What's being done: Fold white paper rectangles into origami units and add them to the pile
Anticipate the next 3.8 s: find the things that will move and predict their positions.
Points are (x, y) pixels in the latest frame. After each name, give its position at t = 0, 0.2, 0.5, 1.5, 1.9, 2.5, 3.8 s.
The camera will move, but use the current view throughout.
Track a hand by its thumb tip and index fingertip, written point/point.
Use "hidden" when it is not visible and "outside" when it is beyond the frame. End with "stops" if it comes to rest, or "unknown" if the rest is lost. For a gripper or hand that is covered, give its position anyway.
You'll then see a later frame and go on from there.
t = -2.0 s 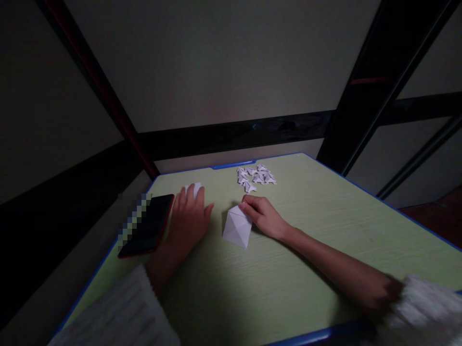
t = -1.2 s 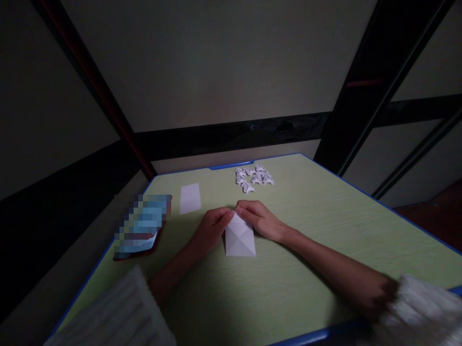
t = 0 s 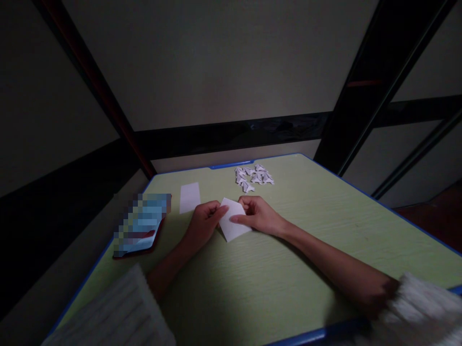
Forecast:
creased white origami paper: (233, 220) (234, 210) (237, 215) (238, 212) (235, 215) stops
left hand: (228, 207)/(219, 221) (228, 210)/(221, 222) (234, 215)/(229, 224) (232, 211)/(233, 209) (227, 211)/(230, 207) (230, 210)/(230, 209) (233, 213)/(231, 211)
right hand: (230, 217)/(242, 215) (236, 205)/(245, 200) (236, 207)/(243, 194) (237, 207)/(237, 209) (240, 209)/(235, 207) (243, 211)/(239, 210) (236, 210)/(232, 208)

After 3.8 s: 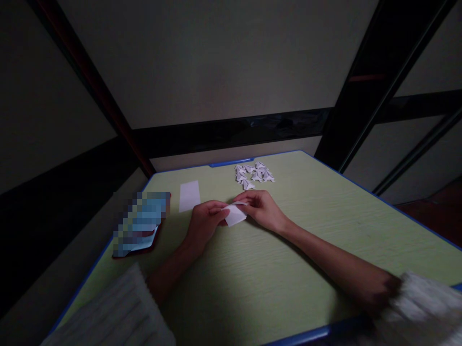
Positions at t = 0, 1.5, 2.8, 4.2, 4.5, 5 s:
creased white origami paper: (235, 214) (239, 213) (241, 223) (231, 207) (232, 204) (234, 203)
left hand: (233, 211)/(231, 210) (236, 211)/(237, 213) (238, 217)/(235, 224) (226, 203)/(230, 206) (227, 202)/(229, 203) (229, 203)/(232, 203)
right hand: (236, 208)/(231, 206) (242, 210)/(231, 202) (247, 212)/(247, 214) (239, 196)/(241, 209) (233, 207)/(240, 204) (241, 195)/(239, 195)

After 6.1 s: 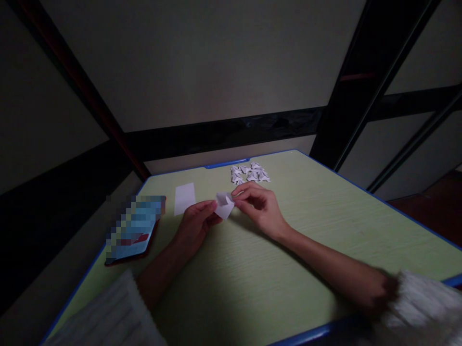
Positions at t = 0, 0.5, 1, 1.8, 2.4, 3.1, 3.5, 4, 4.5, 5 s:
creased white origami paper: (224, 206) (226, 212) (229, 222) (229, 220) (230, 218) (229, 230) (227, 223) (224, 215) (223, 214) (223, 220)
left hand: (219, 204)/(222, 204) (221, 207)/(225, 208) (224, 218)/(226, 223) (226, 214)/(228, 220) (226, 214)/(228, 218) (229, 221)/(227, 229) (229, 215)/(226, 221) (224, 209)/(224, 210) (223, 207)/(224, 214) (223, 209)/(224, 219)
right hand: (236, 202)/(235, 206) (230, 206)/(236, 207) (229, 218)/(236, 221) (230, 205)/(238, 221) (229, 206)/(241, 225) (230, 219)/(235, 224) (229, 213)/(232, 213) (227, 213)/(230, 215) (225, 214)/(234, 208) (227, 214)/(230, 218)

